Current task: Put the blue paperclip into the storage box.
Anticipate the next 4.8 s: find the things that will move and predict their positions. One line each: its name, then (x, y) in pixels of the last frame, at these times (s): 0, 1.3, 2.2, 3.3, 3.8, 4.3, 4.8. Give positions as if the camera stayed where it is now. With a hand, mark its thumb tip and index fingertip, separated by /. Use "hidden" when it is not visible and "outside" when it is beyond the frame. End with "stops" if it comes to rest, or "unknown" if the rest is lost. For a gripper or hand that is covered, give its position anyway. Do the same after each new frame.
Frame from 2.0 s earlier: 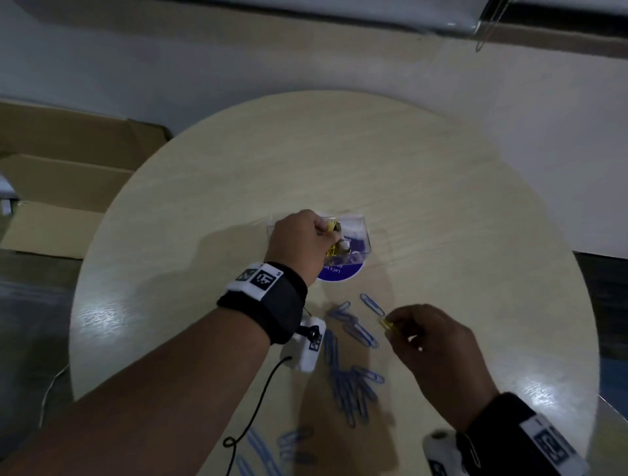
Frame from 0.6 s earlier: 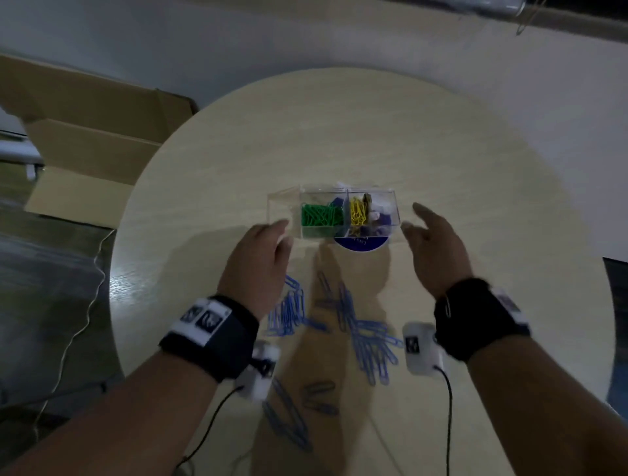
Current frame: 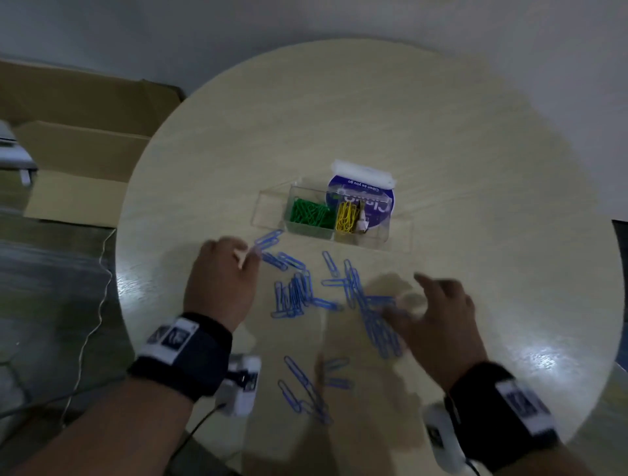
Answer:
bunch of blue paperclips: (292, 295) (301, 291) (294, 294) (383, 224) (376, 228) stops
bunch of blue paperclips: (381, 330) (372, 343) hidden hidden hidden hidden hidden
blue paperclip: hidden hidden hidden (393, 295) (413, 246) (406, 232) (399, 220)
left hand: (260, 248)/(252, 249) (301, 290)/(295, 288) (310, 295)/(279, 284) (389, 204)/(387, 197) (343, 191)/(345, 181) (279, 214)/(286, 207) (264, 214)/(273, 207)
right hand: (382, 305)/(411, 276) (380, 365)/(375, 355) (392, 215)/(394, 213) (400, 309)/(401, 301) (412, 260)/(418, 252) (392, 243)/(396, 224) (396, 228)/(395, 224)

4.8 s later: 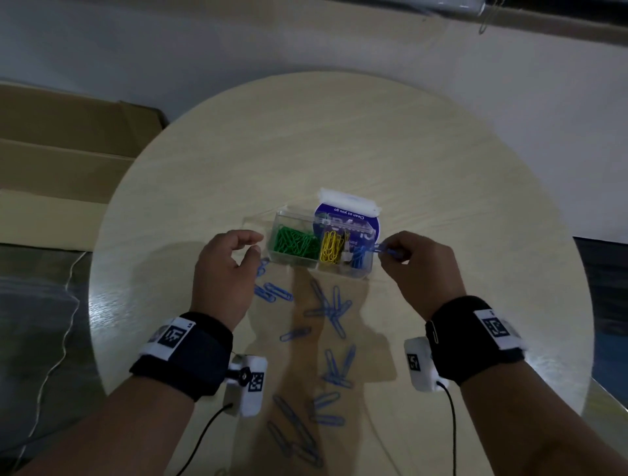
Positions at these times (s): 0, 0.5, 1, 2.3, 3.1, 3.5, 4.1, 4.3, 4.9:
blue paperclip: (386, 250) (359, 260) hidden hidden hidden hidden hidden hidden hidden
bunch of blue paperclips: (273, 292) (273, 292) (273, 292) (267, 317) hidden hidden hidden hidden hidden
blue paperclip: hidden hidden hidden (339, 323) (389, 299) (369, 239) hidden hidden hidden
left hand: (252, 246)/(261, 239) (236, 256)/(243, 248) (236, 281)/(241, 269) (254, 331)/(251, 326) (364, 238)/(362, 234) (298, 261)/(306, 261) (293, 345)/(288, 321) (283, 347)/(293, 322) (284, 343)/(281, 342)
right hand: (384, 259)/(383, 254) (365, 272)/(365, 260) (367, 264)/(360, 250) (349, 329)/(348, 329) (392, 312)/(390, 301) (371, 239)/(374, 234) (349, 381)/(350, 354) (348, 376)/(347, 359) (349, 378)/(349, 371)

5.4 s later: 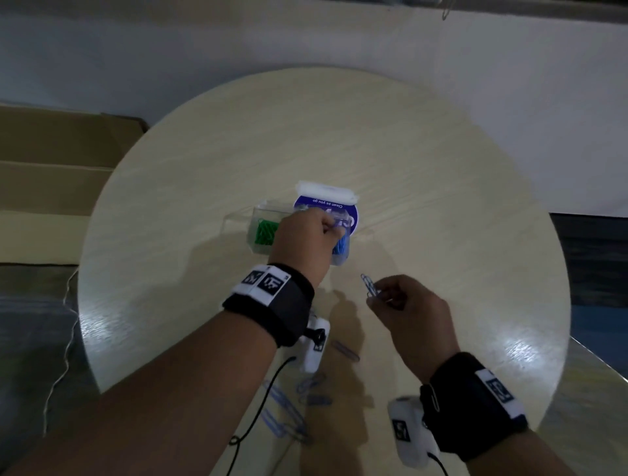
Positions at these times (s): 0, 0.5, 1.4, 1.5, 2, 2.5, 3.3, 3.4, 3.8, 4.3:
bunch of blue paperclips: (369, 286) (341, 226) hidden hidden hidden hidden hidden hidden hidden hidden
blue paperclip: (276, 324) (276, 324) (260, 357) (267, 379) hidden hidden hidden hidden hidden hidden
bunch of blue paperclips: (316, 392) (316, 392) (312, 394) (316, 392) (318, 387) (363, 286) (332, 228) (329, 229) hidden hidden
bunch of blue paperclips: (287, 405) (287, 405) (287, 405) (287, 405) (282, 392) (334, 229) hidden hidden hidden hidden
bunch of blue paperclips: (300, 306) (300, 306) (300, 306) (300, 306) (300, 306) (300, 306) (300, 306) (300, 306) (300, 306) (311, 358)
left hand: (340, 226)/(334, 228) (272, 258)/(278, 255) (250, 362)/(259, 349) (264, 377)/(275, 358) (269, 394)/(262, 392) (332, 235)/(327, 229) (261, 279)/(273, 272) (268, 288)/(286, 275) (262, 299)/(269, 292) (257, 419)/(265, 419)
right hand: (369, 303)/(374, 295) (336, 229)/(346, 227) (317, 413)/(310, 381) (320, 405)/(311, 388) (327, 396)/(321, 390) (366, 305)/(364, 285) (345, 234)/(335, 225) (343, 236)/(335, 229) (339, 263)/(338, 252) (324, 365)/(317, 359)

